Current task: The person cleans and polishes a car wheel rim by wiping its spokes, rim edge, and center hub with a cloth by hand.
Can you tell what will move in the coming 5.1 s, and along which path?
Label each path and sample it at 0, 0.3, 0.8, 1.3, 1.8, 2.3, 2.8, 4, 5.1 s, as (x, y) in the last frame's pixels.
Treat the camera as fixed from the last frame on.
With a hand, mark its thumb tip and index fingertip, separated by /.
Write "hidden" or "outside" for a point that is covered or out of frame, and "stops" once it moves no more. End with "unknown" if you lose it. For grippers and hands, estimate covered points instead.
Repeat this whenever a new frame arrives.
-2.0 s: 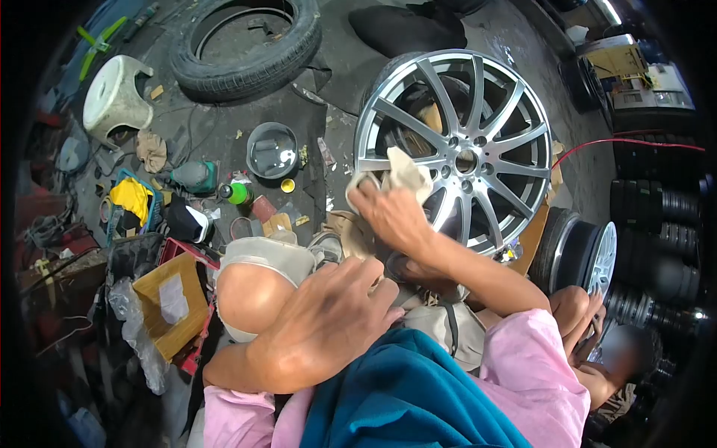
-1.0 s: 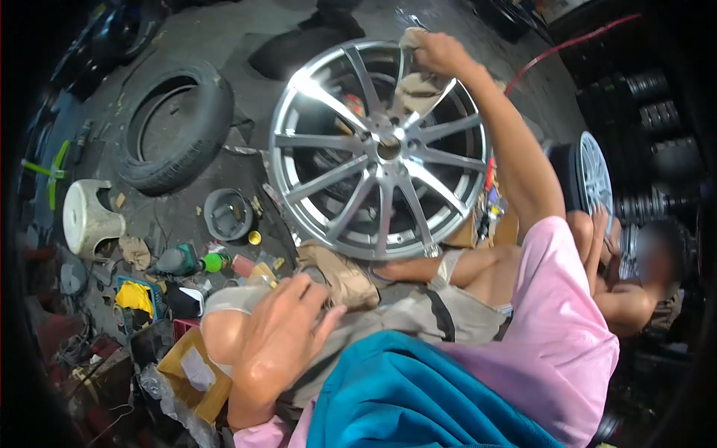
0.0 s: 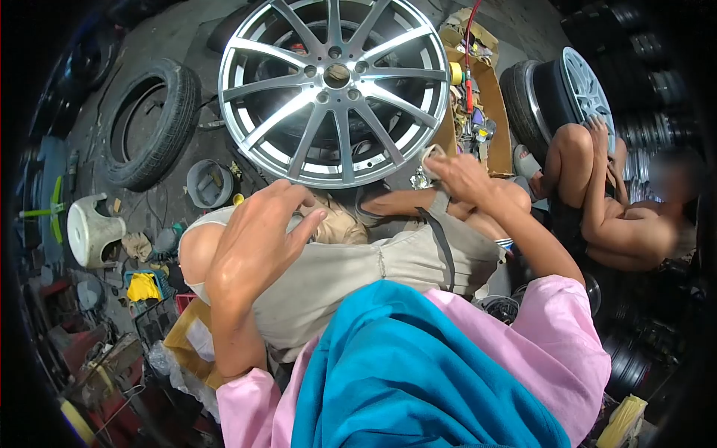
beige polishing cloth: (431, 164) (384, 190) (355, 200) (329, 199) (382, 191) (355, 196) (341, 197) (333, 6) (327, 198)
left hand: (314, 214)/(307, 205) (297, 220)/(288, 210) (264, 222)/(255, 214) (202, 192)/(200, 199) (201, 202)/(197, 213) (210, 196)/(204, 206) (210, 198)/(207, 206) (174, 202)/(171, 216) (193, 206)/(194, 219)
right hand: (442, 174)/(430, 163) (394, 202)/(386, 197) (367, 209)/(356, 202) (339, 208)/(329, 202) (394, 202)/(385, 198) (371, 206)/(361, 202) (357, 211)/(347, 204) outside (333, 196)/(317, 192)

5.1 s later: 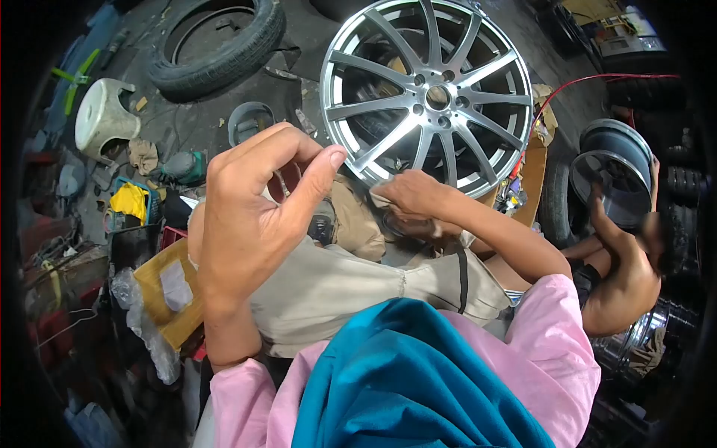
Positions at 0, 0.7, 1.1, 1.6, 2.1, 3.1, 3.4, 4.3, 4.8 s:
beige polishing cloth: (387, 204) (379, 231) (444, 243) (482, 228) (486, 218) (394, 204) (397, 206) (333, 123) (323, 92)
left hand: (332, 155)/(317, 169) (392, 202)/(382, 201) (444, 243)/(425, 228) (448, 225)/(436, 218) (426, 215)/(438, 192) (407, 290)/(400, 262) (406, 294)/(394, 271) (404, 288)/(395, 267) (398, 286)/(389, 263)
right hand: (394, 205)/(378, 192) (387, 251)/(370, 232) (453, 252)/(435, 247) (515, 242)/(502, 232) (502, 258)/(516, 193) (399, 223)/(396, 215) (405, 224)/(400, 215) (335, 147)/(331, 135) (323, 120)/(321, 113)

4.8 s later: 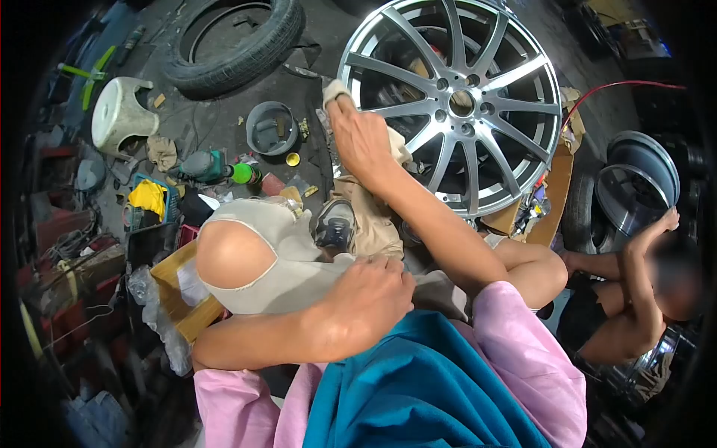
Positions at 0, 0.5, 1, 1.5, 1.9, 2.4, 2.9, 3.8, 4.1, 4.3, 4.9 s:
silver alloy wheel rim: (460, 103) (460, 103) (460, 103) (460, 103) (460, 103) (460, 103) (460, 103) (451, 99) (447, 94) (471, 84) (482, 77)
beige polishing cloth: (338, 99) (345, 71) (342, 89) (454, 27) (518, 62) (543, 193) (473, 236) (373, 235) (381, 231) (382, 229) (492, 227)
left hand: (406, 309)/(399, 285) (406, 305)/(398, 281) (402, 308)/(397, 278) (388, 280)/(382, 257) (377, 275)/(372, 249) (412, 285)/(414, 259) (415, 293)/(413, 265) (370, 128)/(350, 153) (363, 122)/(357, 138) (372, 90)/(373, 110) (384, 58)/(385, 87)
right hand: (339, 128)/(337, 120) (344, 91)/(341, 83) (343, 115)/(344, 110) (433, 9)/(433, 10) (519, 35)/(518, 33) (551, 174)/(551, 164) (473, 234)/(475, 230) (372, 257)/(368, 245) (372, 256)/(369, 241) (369, 256)/(366, 240) (488, 255)/(494, 238)

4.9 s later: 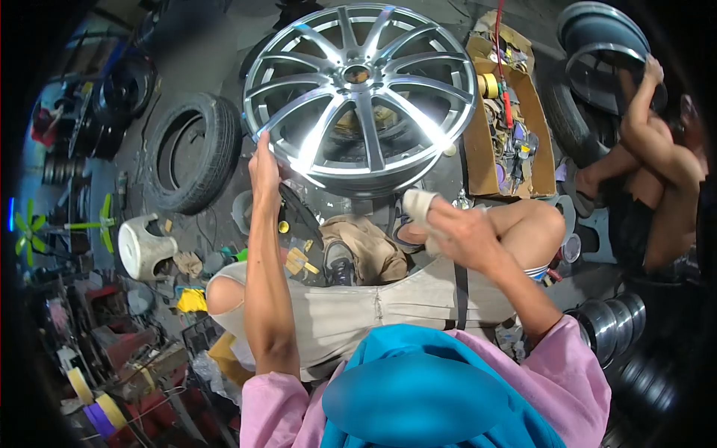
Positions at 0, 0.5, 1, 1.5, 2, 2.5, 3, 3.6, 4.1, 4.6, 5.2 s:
silver alloy wheel rim: (356, 78) (356, 79) (355, 83) (355, 84) (354, 87) (358, 94) (359, 97) (361, 108) stops
beige polishing cloth: (421, 208) (393, 186) (361, 195) (383, 206) (365, 205) (480, 197) (481, 197) (469, 199) (465, 201) (428, 175) (487, 135)
left hand: (262, 133)/(282, 149) (261, 131)/(286, 151) (258, 138)/(290, 158) (256, 142)/(289, 162) (248, 143)/(292, 156) (265, 155)/(299, 171) (290, 164)/(299, 173) (343, 210)/(323, 226) (438, 235)/(421, 231) (427, 248)/(415, 226) (371, 234)/(357, 221)
right hand: (434, 236)/(427, 218) (415, 215)/(408, 197) (372, 217)/(358, 208) (376, 224)/(368, 216) (374, 229)/(363, 217) (484, 188)/(489, 175) (480, 199)/(483, 183) (468, 203)/(468, 189) (463, 203)/(463, 190) (421, 183)/(423, 173) (479, 126)/(487, 127)

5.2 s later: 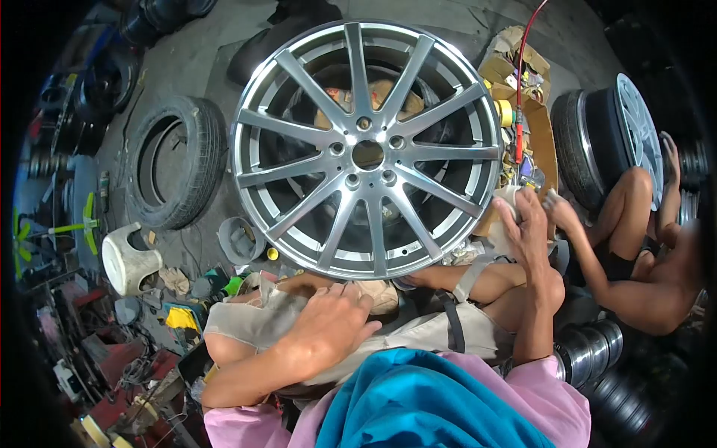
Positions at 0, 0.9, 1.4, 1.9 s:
left hand: (376, 328)/(361, 308) (396, 310)/(380, 293) stops
right hand: (500, 203)/(508, 202) (504, 222)/(508, 211) (500, 227)/(508, 220) (494, 230)/(503, 223)

